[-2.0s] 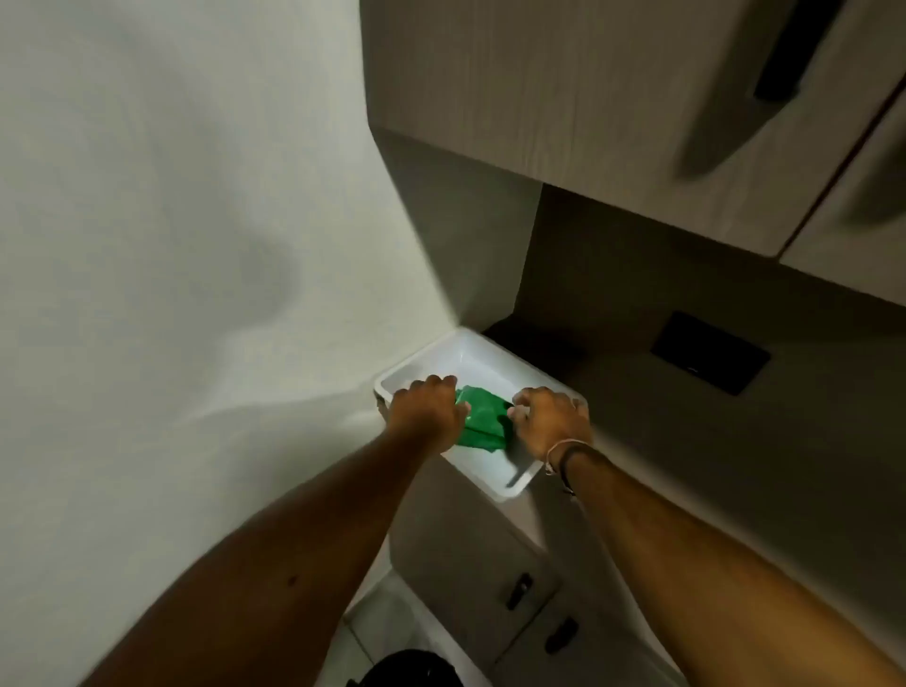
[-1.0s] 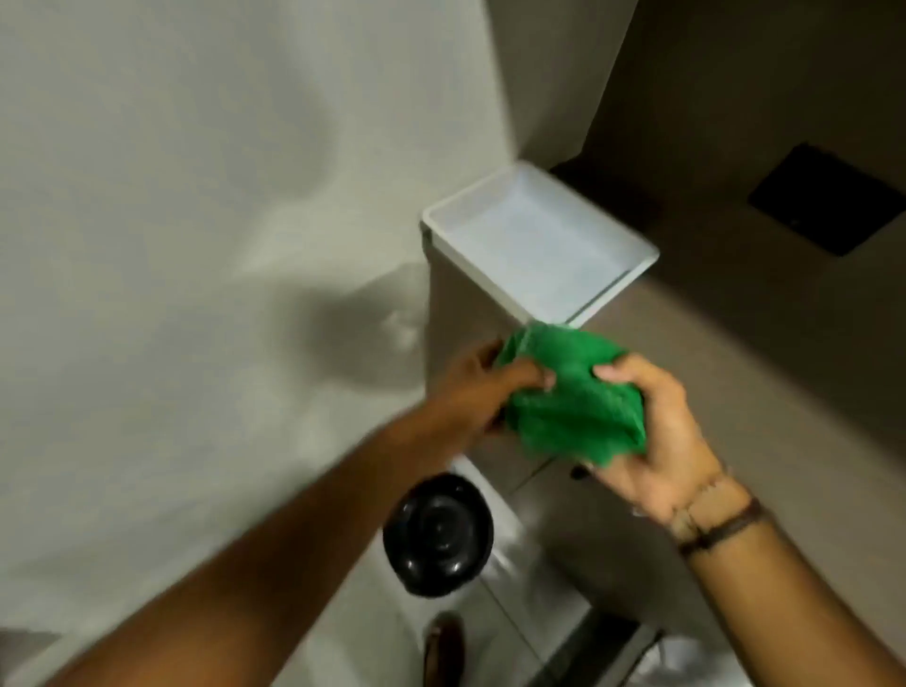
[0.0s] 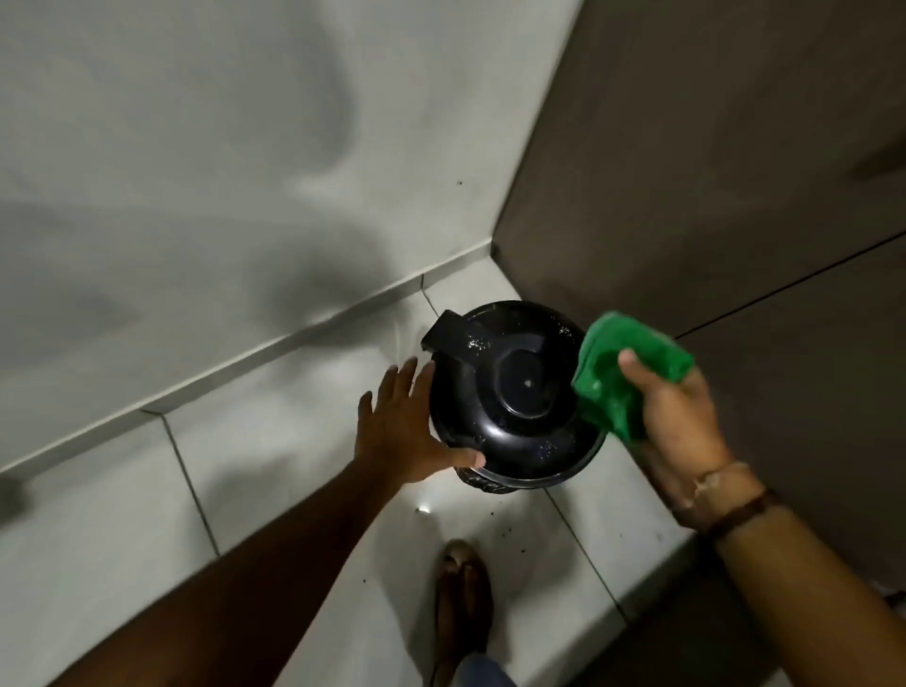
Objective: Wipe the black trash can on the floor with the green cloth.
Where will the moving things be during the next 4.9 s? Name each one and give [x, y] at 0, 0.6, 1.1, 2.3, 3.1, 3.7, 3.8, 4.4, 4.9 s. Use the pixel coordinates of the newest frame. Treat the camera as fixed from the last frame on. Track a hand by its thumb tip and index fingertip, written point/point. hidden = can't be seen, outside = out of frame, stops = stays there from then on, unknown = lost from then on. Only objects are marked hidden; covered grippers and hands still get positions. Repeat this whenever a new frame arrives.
green cloth: [626, 374] [469, 355] [471, 362] [546, 323] [470, 394] [555, 472] [523, 464] [556, 428] [519, 430]
left hand: [488, 453]/[429, 354] [497, 476]/[421, 372] [500, 479]/[421, 374] [503, 484]/[428, 365] [502, 473]/[421, 365] [499, 484]/[429, 367] stops
right hand: [617, 360]/[617, 338] [444, 376]/[448, 330] [451, 390]/[443, 341] [518, 319]/[530, 321] [455, 425]/[444, 375] [524, 476]/[558, 435] [483, 478]/[508, 428] [533, 441]/[549, 397] [495, 445]/[504, 404]

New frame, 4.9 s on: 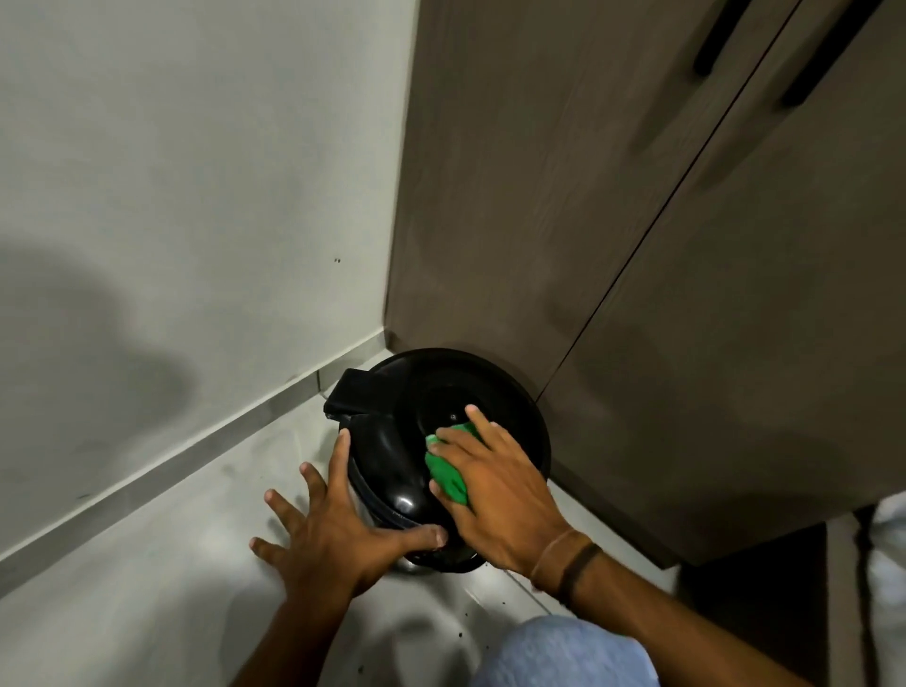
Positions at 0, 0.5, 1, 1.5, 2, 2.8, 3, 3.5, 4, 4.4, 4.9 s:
green cloth: [454, 463] [506, 412] [431, 432] [502, 439] [402, 445] [534, 500] [554, 437] [506, 369] [378, 366] [406, 464] [526, 486]
left hand: [449, 528]/[328, 427] [448, 532]/[332, 425] [449, 530]/[331, 426] [450, 534]/[330, 427] [446, 531]/[336, 423] [454, 538]/[341, 422] [453, 536]/[340, 423] [454, 526]/[338, 422] [451, 519]/[331, 422] [413, 506]/[331, 420] [454, 532]/[340, 424]
right hand: [432, 485]/[431, 441] [489, 429]/[483, 399] [408, 449]/[403, 413] [485, 445]/[485, 411] [360, 481]/[360, 431] [517, 511]/[518, 458] [536, 423]/[533, 414] [476, 335]/[492, 350] [354, 371]/[373, 370] [375, 523]/[364, 478] [505, 503]/[509, 452]

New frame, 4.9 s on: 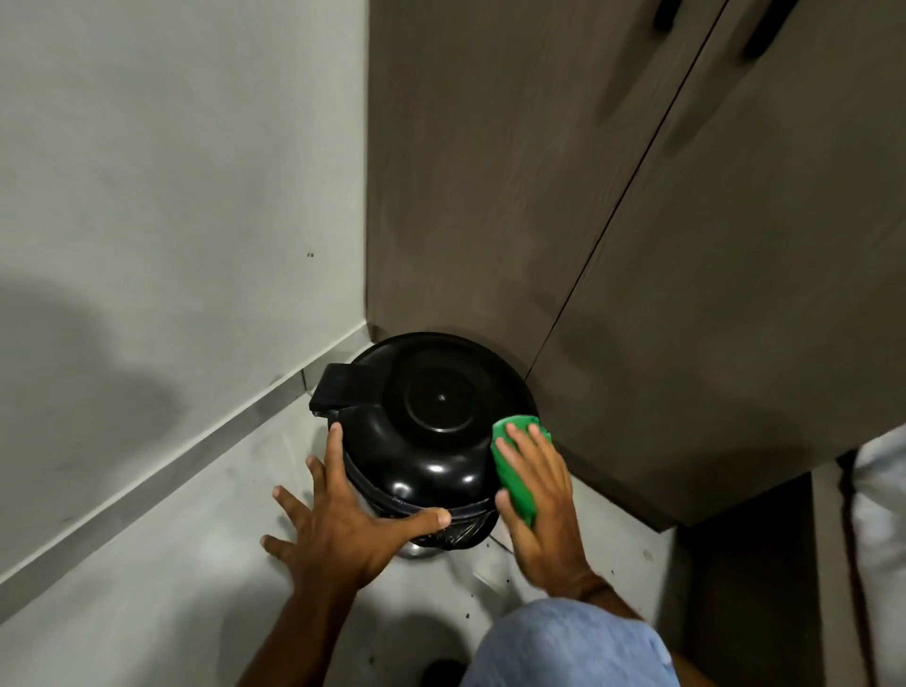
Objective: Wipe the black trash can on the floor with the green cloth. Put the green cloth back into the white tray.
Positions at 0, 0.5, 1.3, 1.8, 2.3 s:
green cloth: [520, 465] [454, 372] outside outside outside
left hand: [450, 516]/[327, 420] [448, 504]/[320, 426] [601, 416]/[530, 351] outside outside
right hand: [500, 483]/[500, 433] [409, 403]/[407, 366] unknown

